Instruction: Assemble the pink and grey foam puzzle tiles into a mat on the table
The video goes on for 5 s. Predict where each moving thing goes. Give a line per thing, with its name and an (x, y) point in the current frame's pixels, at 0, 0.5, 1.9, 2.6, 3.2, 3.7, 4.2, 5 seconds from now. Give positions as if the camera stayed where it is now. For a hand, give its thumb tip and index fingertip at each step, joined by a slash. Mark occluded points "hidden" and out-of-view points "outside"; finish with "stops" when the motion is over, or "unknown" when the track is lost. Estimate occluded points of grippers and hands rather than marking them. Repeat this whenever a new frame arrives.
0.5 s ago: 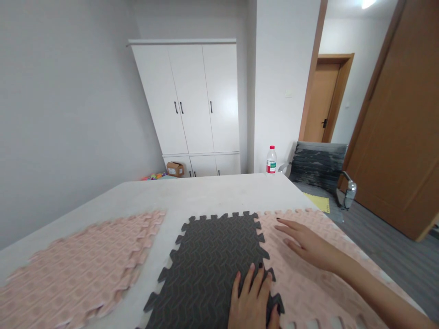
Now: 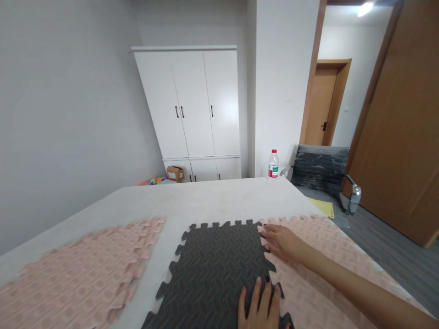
pink foam puzzle tile: (77, 274) (77, 274) (63, 277) (282, 197) stops
right hand: (267, 246)/(260, 237) (267, 249)/(259, 237) (269, 248)/(262, 236) (318, 201)/(317, 204) (319, 210)/(319, 214) (313, 212)/(321, 216) (298, 210)/(310, 212) (295, 215)/(312, 214)

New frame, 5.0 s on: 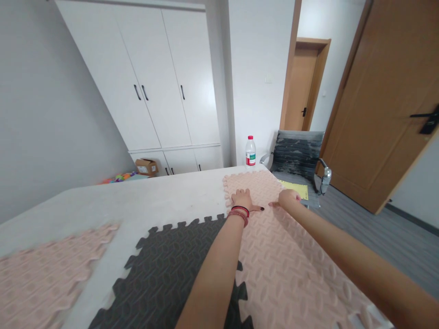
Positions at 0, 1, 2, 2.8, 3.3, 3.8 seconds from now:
pink foam puzzle tile: (40, 279) (40, 279) (40, 279) (135, 226) (169, 208) (184, 203)
left hand: (264, 209)/(249, 191) (250, 211)/(241, 195) (108, 292)/(99, 298) unknown
right hand: (268, 205)/(285, 202) (274, 204)/(288, 200) stops

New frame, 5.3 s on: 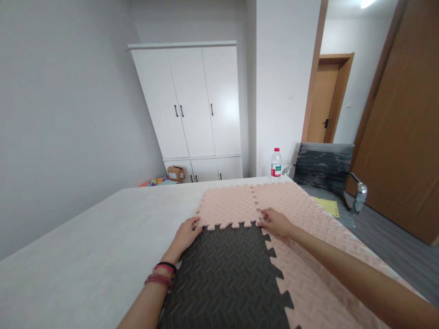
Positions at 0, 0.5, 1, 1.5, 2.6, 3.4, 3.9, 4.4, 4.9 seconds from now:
left hand: (200, 227)/(199, 219) (200, 226)/(201, 221) (198, 228)/(201, 222) (210, 232)/(215, 232) (227, 240)/(222, 232) (199, 229)/(201, 224) (207, 217)/(203, 218) unknown
right hand: (259, 224)/(261, 216) (259, 222)/(258, 214) (257, 223)/(256, 221) (234, 240)/(231, 229) (244, 236)/(246, 232) (297, 198)/(300, 196) (300, 202)/(308, 202) (303, 199)/(307, 201) (304, 199)/(307, 201)

